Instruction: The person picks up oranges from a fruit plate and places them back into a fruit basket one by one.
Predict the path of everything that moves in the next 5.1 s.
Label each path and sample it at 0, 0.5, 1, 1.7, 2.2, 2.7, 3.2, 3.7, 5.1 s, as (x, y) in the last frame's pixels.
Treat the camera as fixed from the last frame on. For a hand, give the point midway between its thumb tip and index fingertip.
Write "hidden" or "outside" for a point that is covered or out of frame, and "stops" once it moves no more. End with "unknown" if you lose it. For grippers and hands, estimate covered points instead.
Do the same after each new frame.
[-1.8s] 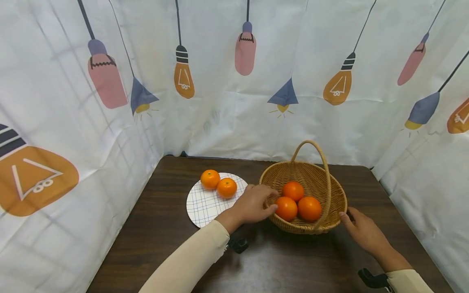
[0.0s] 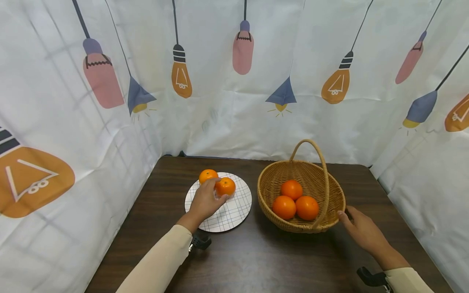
orange: (225, 187) (226, 188) (228, 188) (232, 191) (232, 192) (232, 194) (234, 192) (237, 188) (248, 177)
left hand: (216, 189) (218, 188) (220, 189) (226, 193) (225, 192) (225, 195) (227, 192) (231, 189) (241, 177)

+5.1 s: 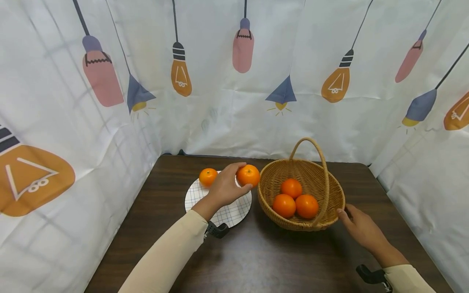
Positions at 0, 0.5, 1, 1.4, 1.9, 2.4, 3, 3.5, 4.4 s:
orange: (248, 176) (253, 176) (258, 175) (264, 176) (271, 178) (273, 182) (273, 186) (276, 188) (279, 188)
left hand: (242, 175) (247, 174) (253, 174) (258, 174) (265, 177) (269, 181) (269, 185) (266, 188) (254, 181)

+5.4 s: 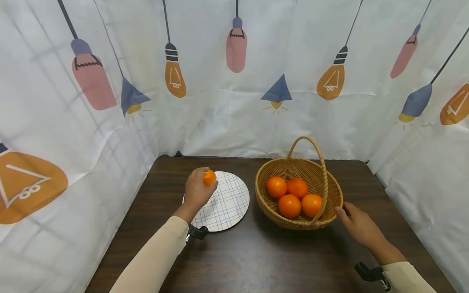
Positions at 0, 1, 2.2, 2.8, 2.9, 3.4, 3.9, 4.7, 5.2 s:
orange: (207, 178) (206, 178) (214, 180) (225, 180) (227, 180) (238, 179) (248, 176) (265, 178) (273, 182)
left hand: (205, 176) (195, 179) (204, 180) (216, 181) (219, 181) (230, 178) (240, 175) (259, 177) (267, 181)

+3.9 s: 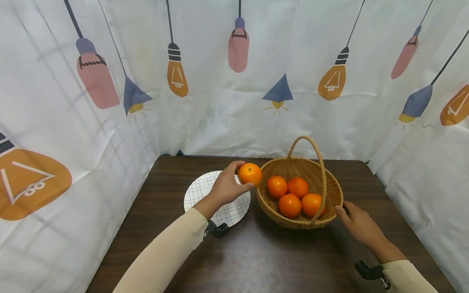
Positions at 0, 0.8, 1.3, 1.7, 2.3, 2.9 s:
orange: (250, 175) (266, 177) (275, 181) (280, 183) (286, 183) (292, 185)
left hand: (242, 174) (260, 176) (269, 180) (274, 182) (281, 182) (287, 184)

